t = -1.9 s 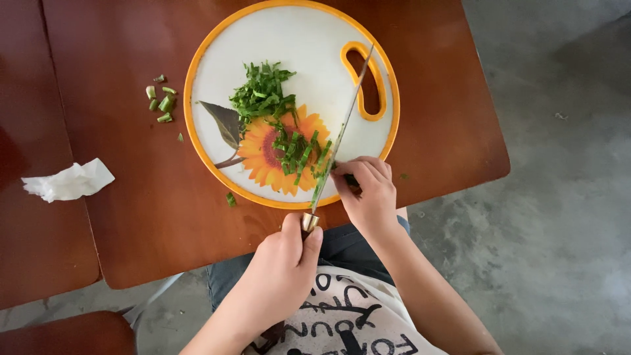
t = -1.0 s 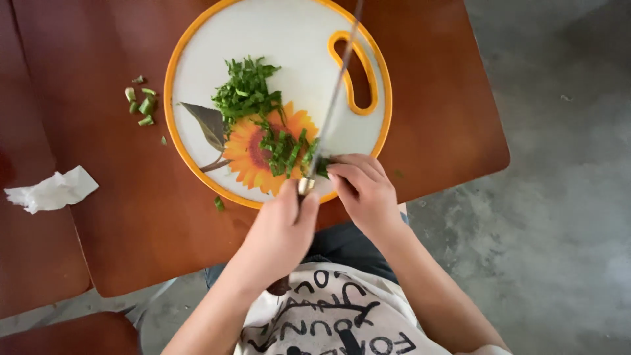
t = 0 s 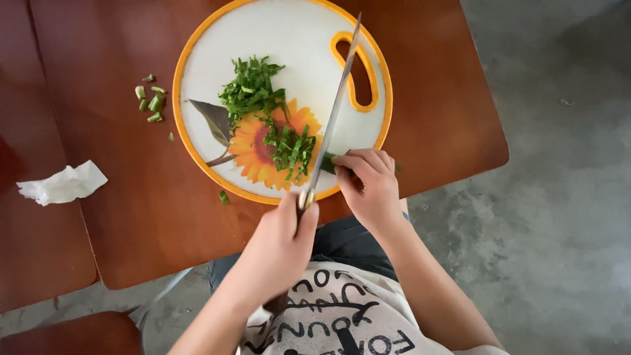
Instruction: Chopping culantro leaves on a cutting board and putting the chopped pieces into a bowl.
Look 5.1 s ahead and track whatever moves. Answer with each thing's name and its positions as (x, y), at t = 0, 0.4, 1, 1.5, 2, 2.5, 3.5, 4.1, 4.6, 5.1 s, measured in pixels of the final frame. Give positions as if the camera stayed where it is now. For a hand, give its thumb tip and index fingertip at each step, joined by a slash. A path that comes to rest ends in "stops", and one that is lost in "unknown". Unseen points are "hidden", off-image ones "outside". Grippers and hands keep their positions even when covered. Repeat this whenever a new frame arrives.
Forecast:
cleaver with dark wooden handle: (323, 148) (332, 151) (333, 154) (326, 140) (337, 138) (326, 148) (333, 148) (323, 118) (345, 146) (331, 99)
left hand: (314, 207)/(306, 211) (324, 215)/(310, 217) (325, 220)/(311, 221) (317, 198)/(307, 204) (327, 195)/(315, 201) (313, 206)/(305, 210) (318, 209)/(309, 212) (316, 179)/(307, 186) (329, 212)/(317, 213) (321, 152)/(303, 157)
right hand: (339, 169)/(337, 161) (341, 170)/(343, 165) (341, 171)/(342, 163) (340, 166)/(343, 164) (343, 169)/(342, 162) (342, 166)/(344, 161) (346, 168)/(347, 164) (344, 165)/(360, 145) (345, 165)/(370, 138) (344, 161)/(358, 145)

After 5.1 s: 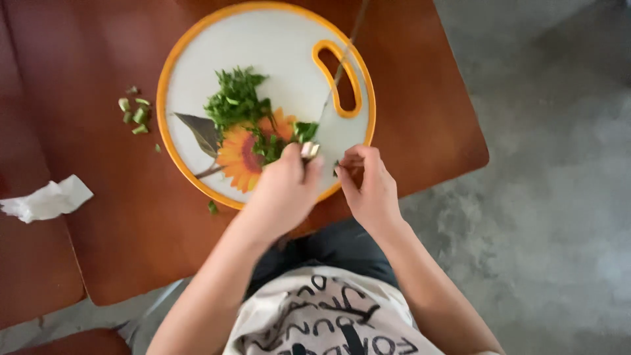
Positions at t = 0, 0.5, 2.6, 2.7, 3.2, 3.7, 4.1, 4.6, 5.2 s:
cleaver with dark wooden handle: (327, 110) (178, 110) (206, 160) (179, 153) (77, 149) (64, 145) (28, 146) (30, 142) (56, 144)
pile of chopped culantro: (252, 114) (237, 132) outside stops
small culantro scraps: hidden hidden (136, 89) (136, 89) (136, 89) (136, 89) (136, 89) (136, 89) (178, 87)
left hand: (319, 162)/(301, 167) (158, 176)/(182, 190) (181, 227)/(199, 235) (167, 221)/(188, 228) (86, 231)/(116, 224) (75, 222)/(106, 219) (59, 225)/(92, 217) (62, 222)/(92, 215) (75, 223)/(104, 218)
right hand: (341, 169)/(354, 154) (280, 176)/(295, 114) (226, 1)/outside (255, 95)/(283, 63) (141, 83)/(131, 63) (138, 151)/(136, 147) (216, 61)/(196, 52) (228, 90)/(216, 85) (232, 110)/(226, 107)

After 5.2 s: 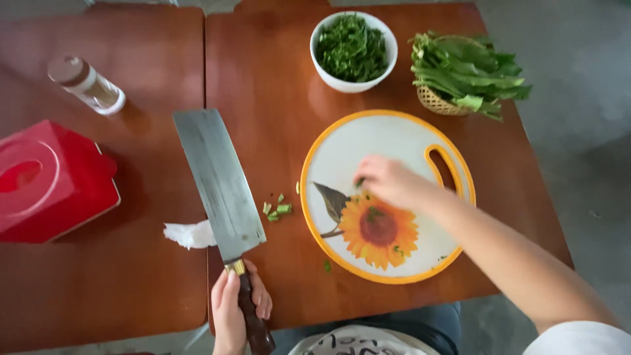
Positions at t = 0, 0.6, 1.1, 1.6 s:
right hand: (363, 188)/(358, 185) (368, 106)/(363, 101) (369, 213)/(367, 207) (354, 33)/(363, 40)

